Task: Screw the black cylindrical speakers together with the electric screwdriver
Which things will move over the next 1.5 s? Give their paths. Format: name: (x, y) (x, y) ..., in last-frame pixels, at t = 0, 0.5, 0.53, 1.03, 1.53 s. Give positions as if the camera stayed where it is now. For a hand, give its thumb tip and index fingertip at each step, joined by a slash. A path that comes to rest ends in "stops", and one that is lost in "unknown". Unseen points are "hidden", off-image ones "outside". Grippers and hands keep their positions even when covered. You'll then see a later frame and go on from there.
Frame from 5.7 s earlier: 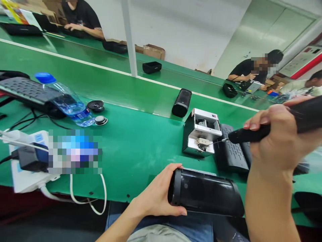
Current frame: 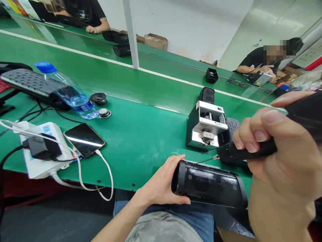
black electric screwdriver: hidden hidden hidden (238, 137) (298, 101)
black cylindrical speaker: (210, 184) (193, 174) (193, 174) (208, 183) (208, 185)

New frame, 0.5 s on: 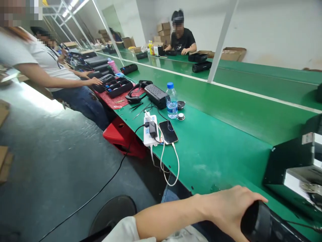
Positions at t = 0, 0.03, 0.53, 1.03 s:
black cylindrical speaker: (279, 232) (280, 232) outside outside
left hand: outside/(270, 206) outside/(271, 205) outside/(271, 203) outside/(267, 197)

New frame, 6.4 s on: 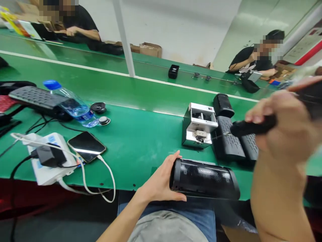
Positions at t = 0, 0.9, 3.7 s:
black electric screwdriver: (287, 116) (266, 97) hidden
left hand: (187, 204)/(179, 152) (184, 200)/(181, 153) (189, 202)/(186, 163)
right hand: (266, 97)/(282, 94) (231, 96)/(242, 98) unknown

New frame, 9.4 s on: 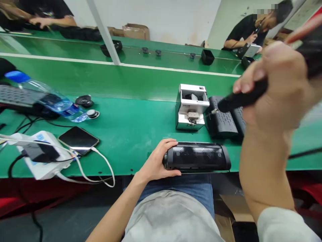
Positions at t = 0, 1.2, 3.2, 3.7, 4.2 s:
black electric screwdriver: (279, 75) (272, 42) hidden hidden (321, 69)
right hand: (270, 51)/(294, 39) (225, 53)/(235, 61) unknown

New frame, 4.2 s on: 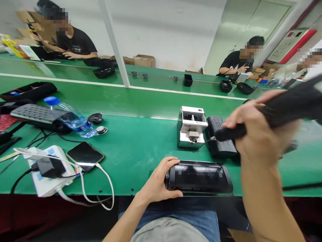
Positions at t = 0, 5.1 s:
black electric screwdriver: (277, 113) (258, 176)
black cylindrical speaker: (199, 177) (171, 104)
right hand: (234, 102)/(247, 101) (254, 169)/(253, 168)

